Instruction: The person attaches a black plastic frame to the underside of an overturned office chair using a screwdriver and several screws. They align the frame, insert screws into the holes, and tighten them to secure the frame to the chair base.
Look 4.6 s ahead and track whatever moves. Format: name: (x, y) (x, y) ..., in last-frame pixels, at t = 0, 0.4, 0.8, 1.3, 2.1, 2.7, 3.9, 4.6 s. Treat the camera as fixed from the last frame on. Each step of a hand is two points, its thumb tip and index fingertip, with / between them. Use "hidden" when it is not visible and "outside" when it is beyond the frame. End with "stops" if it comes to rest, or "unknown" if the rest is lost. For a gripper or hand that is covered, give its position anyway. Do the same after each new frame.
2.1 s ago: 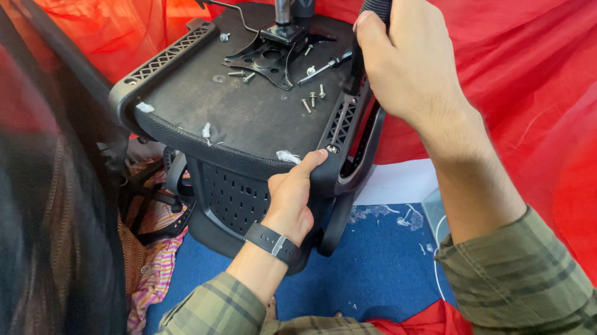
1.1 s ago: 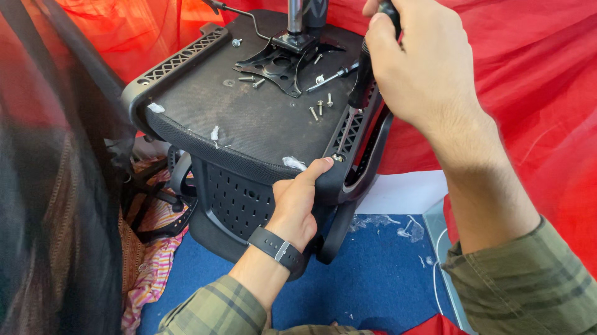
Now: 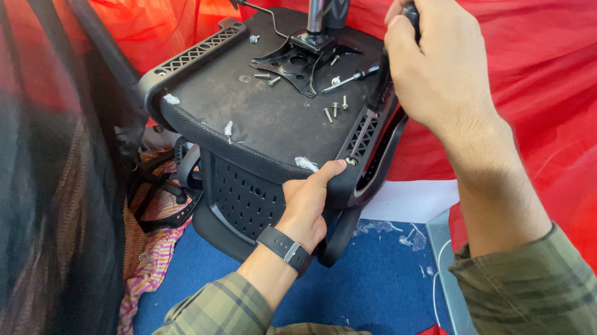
black ribbed-handle screwdriver: (389, 61) (388, 60) (394, 57) (413, 44) (395, 50) (385, 70) (384, 64) (375, 59)
right hand: (402, 19)/(396, 17) (390, 15)/(404, 23) (376, 30)/(406, 31) (388, 36)/(413, 9) (371, 42)/(410, 39) (381, 19)/(408, 27) (388, 13)/(408, 20) (336, 53)/(381, 58)

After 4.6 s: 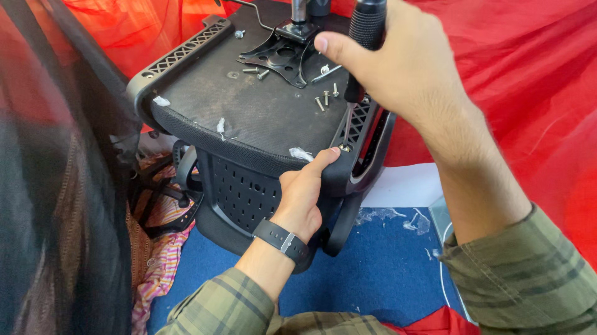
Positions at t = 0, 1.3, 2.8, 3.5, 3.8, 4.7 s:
black ribbed-handle screwdriver: (362, 45) (369, 107) (357, 134) stops
black office chair: (265, 97) (277, 94) (324, 117) (331, 114) stops
black plastic armrest frame: (365, 114) (374, 120) (333, 179) (328, 177) stops
silver screw: (335, 90) (335, 90) (335, 90) (335, 90) (335, 90) (325, 128)
left hand: (336, 150)/(339, 161) (335, 157)/(338, 177) (234, 176)/(212, 177) (286, 148)/(291, 124) (300, 142)/(308, 120) (331, 131)/(324, 122)
right hand: (322, 42)/(368, 42) (371, 124)/(376, 109) (343, 159)/(351, 151) (336, 153)/(346, 152) (338, 141)/(348, 148) (332, 145)/(333, 130)

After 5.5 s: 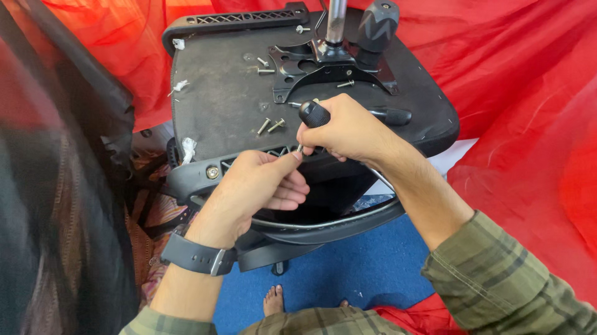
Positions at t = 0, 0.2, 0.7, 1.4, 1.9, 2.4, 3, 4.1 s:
black ribbed-handle screwdriver: (319, 118) (312, 122) (308, 125) (310, 121) (349, 73) (349, 68) (312, 120) (346, 134)
black office chair: (298, 102) (298, 102) (312, 102) (307, 101) (299, 103) stops
left hand: (298, 155)/(300, 184) (304, 167)/(303, 195) (290, 151)/(297, 151) (290, 158)/(295, 175) (303, 149)/(295, 132) (312, 148)/(299, 147) (303, 149)/(292, 147) (320, 148)/(311, 134)
right hand: (306, 140)/(304, 145) (300, 146)/(301, 147) (300, 145)/(304, 134) (299, 137)/(309, 132) (337, 62)/(337, 32) (327, 60)/(338, 27) (299, 140)/(306, 146) (314, 136)/(312, 136)

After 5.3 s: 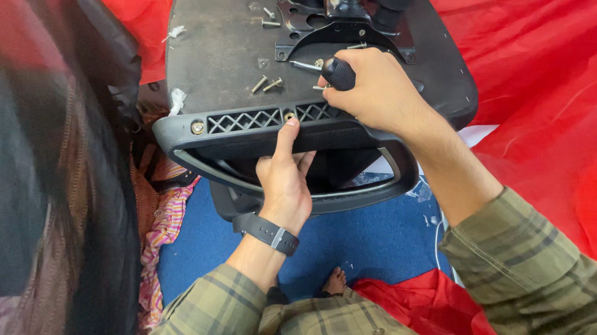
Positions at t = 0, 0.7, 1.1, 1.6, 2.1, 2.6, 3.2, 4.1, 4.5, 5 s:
black ribbed-handle screwdriver: (340, 75) (311, 84) (308, 86) (314, 83) (307, 94) (303, 95) (322, 62) (312, 14) (319, 7) outside
black office chair: (311, 63) (317, 60) (315, 64) (313, 66) (303, 68) (294, 71) (290, 74) stops
silver screw: (319, 88) (299, 115) (300, 117) (301, 119) (293, 122) (291, 123) (301, 121) stops
right hand: (327, 93)/(328, 83) (302, 111)/(303, 107) (296, 116)/(302, 105) (286, 102)/(315, 101) (285, 115)/(313, 111) (286, 118)/(300, 107) (290, 69)/(300, 43) (267, 12)/outside outside (295, 25)/outside

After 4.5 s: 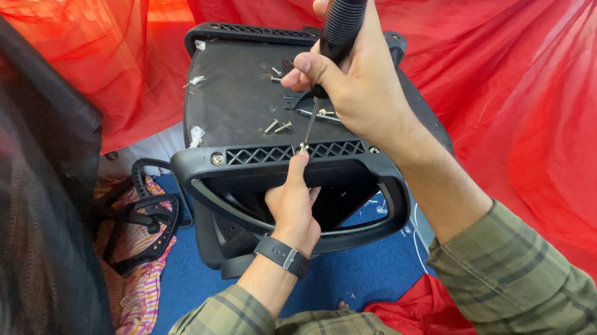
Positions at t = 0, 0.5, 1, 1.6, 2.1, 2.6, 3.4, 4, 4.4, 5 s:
right hand: (302, 52)/(321, 11) (309, 70)/(325, 31) (322, 75)/(325, 39) (312, 71)/(309, 48) (317, 64)/(312, 56) (312, 69)/(314, 50) (316, 71)/(311, 62) (319, 65)/(311, 54) (303, 72)/(312, 50) (313, 66)/(321, 51)

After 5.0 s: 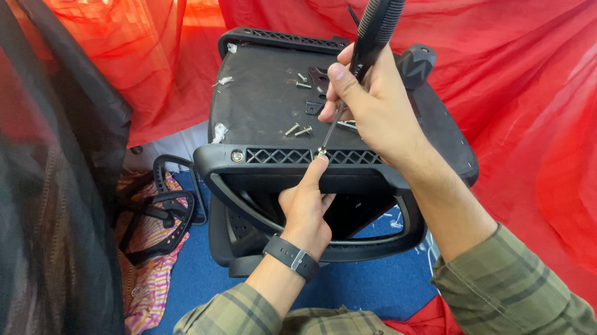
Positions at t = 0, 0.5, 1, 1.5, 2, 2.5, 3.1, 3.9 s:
black ribbed-handle screwdriver: (363, 58) (350, 57) (341, 54) (343, 54) (346, 54) (366, 56) (354, 54) (354, 51)
black office chair: (331, 110) (331, 110) (331, 110) (331, 110) (331, 110) (331, 110) (331, 110) (366, 95)
right hand: (335, 71)/(343, 57) (320, 85)/(335, 65) (324, 79)/(329, 72) (334, 72)/(322, 71) (336, 71)/(321, 65) (341, 75)/(344, 58) (327, 72)/(334, 58) (339, 68)/(324, 64)

